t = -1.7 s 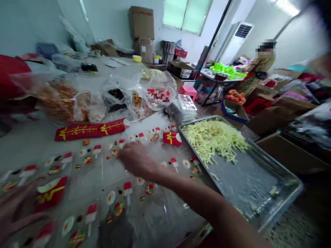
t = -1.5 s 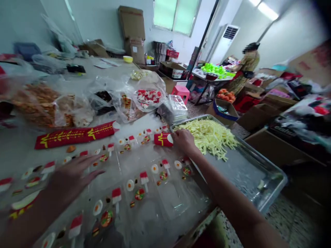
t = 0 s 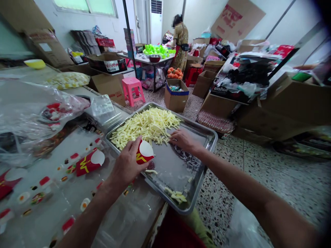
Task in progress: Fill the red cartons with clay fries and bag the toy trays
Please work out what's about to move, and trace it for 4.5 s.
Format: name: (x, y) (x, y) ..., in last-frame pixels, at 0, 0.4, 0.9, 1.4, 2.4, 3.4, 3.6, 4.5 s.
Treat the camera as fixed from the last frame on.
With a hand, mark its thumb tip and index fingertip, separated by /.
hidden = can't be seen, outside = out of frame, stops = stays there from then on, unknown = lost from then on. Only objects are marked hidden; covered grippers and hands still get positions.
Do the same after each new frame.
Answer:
red fry carton with yellow W: (144, 152) (170, 163) (171, 161) (169, 166) (166, 157) (132, 162) (123, 164) (157, 161)
left hand: (151, 158)/(144, 136) (172, 170)/(167, 154) (170, 169)/(174, 150) (170, 175)/(174, 154) (168, 165)/(166, 147) unknown
right hand: (170, 142)/(170, 142) (184, 146)/(181, 144) (174, 164)/(175, 169) (172, 173)/(169, 177) (168, 156)/(164, 157) (172, 143)/(169, 141) (172, 145)/(170, 144) (160, 151)/(163, 152)

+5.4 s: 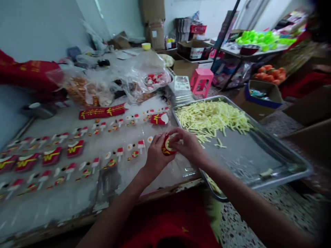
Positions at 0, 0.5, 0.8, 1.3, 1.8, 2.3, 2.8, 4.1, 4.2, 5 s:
red fry carton with yellow W: (168, 145) (110, 143) (94, 144) (97, 141) stops
red fry carton with yellow W: (159, 119) (159, 119) (159, 119) (159, 119) (161, 119) (169, 120) (184, 127) (199, 123) (192, 122) (186, 157)
left hand: (173, 151)/(168, 132) (117, 150)/(104, 134) (95, 149)/(90, 136) (93, 143)/(97, 140) (158, 125)/(161, 111) (171, 126)/(173, 107) (188, 133)/(190, 112) (203, 131)/(205, 113) (197, 130)/(198, 112) (190, 162)/(195, 143)
right hand: (172, 144)/(169, 137) (111, 143)/(114, 142) (97, 140)/(99, 141) (107, 132)/(106, 132) (159, 117)/(160, 120) (173, 119)/(173, 121) (208, 138)/(208, 136) (213, 128)/(212, 123) (203, 143)/(203, 140) (193, 155)/(190, 157)

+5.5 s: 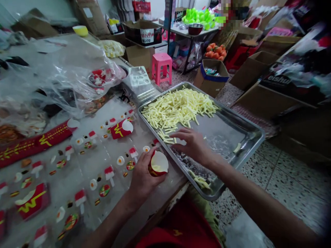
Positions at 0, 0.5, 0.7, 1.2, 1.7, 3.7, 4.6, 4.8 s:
red fry carton with yellow W: (158, 163) (147, 160) (151, 153) (160, 152) (125, 156) (66, 180) stops
red fry carton with yellow W: (121, 129) (121, 129) (121, 129) (121, 129) (121, 129) (126, 129) (133, 138) (139, 135)
left hand: (164, 173)/(160, 149) (153, 167)/(145, 144) (156, 161)/(150, 138) (167, 160)/(164, 138) (134, 162)/(123, 141) (127, 137)/(121, 120) (142, 144)/(134, 126) (148, 143)/(138, 121)
right hand: (170, 148)/(168, 144) (174, 142)/(172, 142) (182, 140)/(180, 140) (158, 154)/(155, 157) (122, 154)/(119, 155) (119, 130)/(121, 132) (159, 138)/(159, 140) (174, 120)/(171, 121)

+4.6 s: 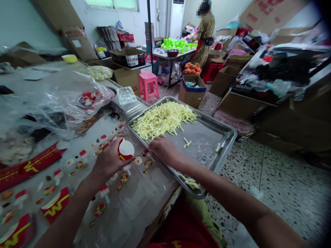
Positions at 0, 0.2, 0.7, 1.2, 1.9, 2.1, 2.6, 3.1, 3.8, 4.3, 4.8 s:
red fry carton with yellow W: (125, 150) (130, 147) (131, 147) (132, 146) (154, 152) (153, 151) (154, 141) (157, 140) (149, 147) (159, 147) (162, 120)
left hand: (134, 155)/(125, 138) (139, 153)/(128, 134) (141, 152)/(129, 132) (141, 154)/(130, 132) (155, 159)/(154, 143) (159, 157)/(159, 141) (164, 148)/(156, 129) (169, 148)/(159, 129) (159, 156)/(151, 134) (163, 155)/(160, 137) (170, 127)/(164, 108)
right hand: (149, 146)/(149, 149) (161, 129)/(159, 131) (156, 145)/(158, 144) (155, 145)/(156, 145) unknown

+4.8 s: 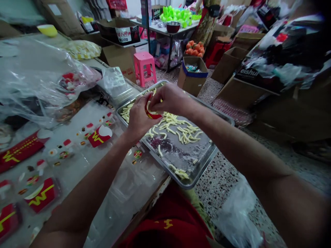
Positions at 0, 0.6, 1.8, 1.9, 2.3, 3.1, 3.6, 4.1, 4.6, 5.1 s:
red fry carton with yellow W: (152, 108) (135, 119) (141, 133) (147, 134) (162, 118) (158, 124) (159, 132) (128, 144) (15, 189) (31, 178)
left hand: (160, 117)/(154, 94) (146, 128)/(138, 107) (147, 143)/(144, 121) (151, 143)/(149, 123) (163, 121)/(160, 108) (167, 134)/(160, 113) (166, 141)/(160, 119) (140, 146)/(131, 127) (82, 168)/(53, 156) (34, 181)/(11, 169)

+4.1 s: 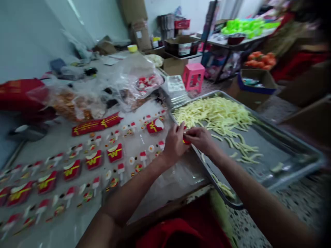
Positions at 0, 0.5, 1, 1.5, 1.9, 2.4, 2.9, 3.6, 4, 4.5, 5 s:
red fry carton with yellow W: (186, 136) (125, 138) (124, 136) (121, 144) (175, 128) stops
red fry carton with yellow W: (155, 126) (155, 126) (155, 126) (155, 126) (154, 127) (163, 132) (181, 133) (205, 140) (226, 142) (221, 143) (212, 146)
left hand: (188, 142)/(186, 124) (144, 142)/(133, 128) (118, 139)/(111, 128) (131, 149)/(131, 140) (127, 142)/(127, 134) (165, 133)/(163, 124) (183, 137)/(183, 125) (206, 146)/(210, 126) (219, 147)/(225, 132) (215, 149)/(217, 137) (213, 154)/(218, 145)
right hand: (184, 136)/(186, 143) (138, 138)/(138, 139) (137, 134)/(135, 133) (135, 140)/(132, 139) (156, 127)/(160, 128) (160, 136)/(159, 138) (182, 137)/(180, 138) (232, 141)/(231, 140) (245, 148)/(245, 150) (237, 144)/(236, 145) (219, 150)/(214, 152)

